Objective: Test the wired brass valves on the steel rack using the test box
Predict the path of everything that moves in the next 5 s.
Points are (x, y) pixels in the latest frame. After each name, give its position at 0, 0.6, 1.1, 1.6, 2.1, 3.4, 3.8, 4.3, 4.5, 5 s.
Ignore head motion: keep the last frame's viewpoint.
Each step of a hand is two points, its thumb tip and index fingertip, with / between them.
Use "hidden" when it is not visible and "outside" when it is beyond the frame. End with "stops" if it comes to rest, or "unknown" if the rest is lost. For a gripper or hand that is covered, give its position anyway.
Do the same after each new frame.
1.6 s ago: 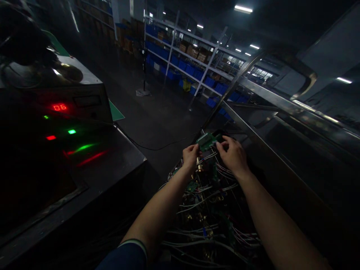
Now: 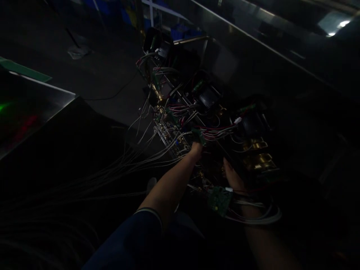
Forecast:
green circuit board with display: hidden (199, 155) (206, 163) stops
left hand: (206, 136)/(204, 137) (193, 159)/(197, 159) (199, 164)/(197, 168) stops

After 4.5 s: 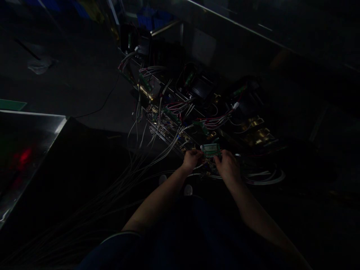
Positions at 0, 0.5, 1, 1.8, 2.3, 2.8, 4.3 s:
left hand: (204, 151)/(203, 154) (204, 151)/(203, 154) (203, 151)/(202, 154) (168, 139)/(171, 138) (172, 118)/(173, 119) (167, 123)/(166, 122) (168, 124)/(168, 123)
right hand: (216, 156)/(218, 154) (216, 156)/(218, 154) (214, 156)/(217, 153) (195, 130)/(194, 133) (192, 131)/(191, 129) (177, 120)/(178, 113) (172, 117)/(177, 114)

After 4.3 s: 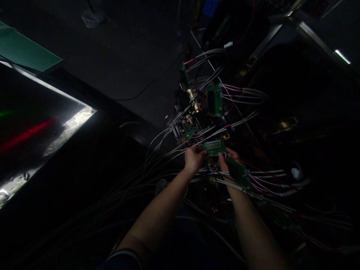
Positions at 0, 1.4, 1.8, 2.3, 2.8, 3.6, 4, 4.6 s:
left hand: (205, 152)/(204, 150) (205, 152)/(204, 151) (205, 152)/(204, 150) (206, 152)/(205, 149) (181, 142)/(183, 140) (179, 137)/(180, 132) (179, 135)/(180, 131) (187, 126)/(188, 125)

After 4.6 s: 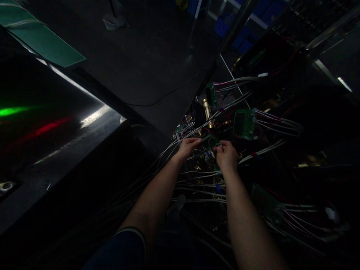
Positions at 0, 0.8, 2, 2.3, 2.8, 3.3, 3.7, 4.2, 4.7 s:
left hand: (203, 140)/(203, 140) (206, 141)/(205, 143) (206, 141)/(205, 142) (205, 141)/(205, 142) (206, 141)/(205, 142) (204, 139)/(205, 141) (205, 139)/(205, 141) (201, 140)/(202, 142) (172, 134)/(170, 127)
right hand: (218, 147)/(216, 142) (218, 146)/(222, 140) (219, 145)/(222, 141) (217, 145)/(222, 140) (218, 145)/(222, 141) (218, 145)/(224, 137) (210, 147)/(212, 144) (202, 156)/(203, 157) (184, 133)/(182, 134)

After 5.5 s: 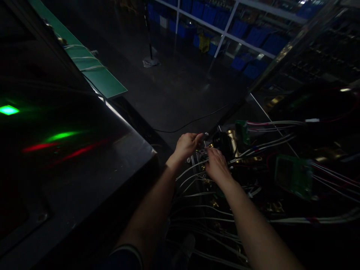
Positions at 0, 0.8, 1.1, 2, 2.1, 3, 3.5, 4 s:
left hand: (202, 134)/(201, 143) (194, 141)/(196, 145) (196, 140)/(197, 146) stops
right hand: (209, 160)/(204, 148) (211, 146)/(210, 144) stops

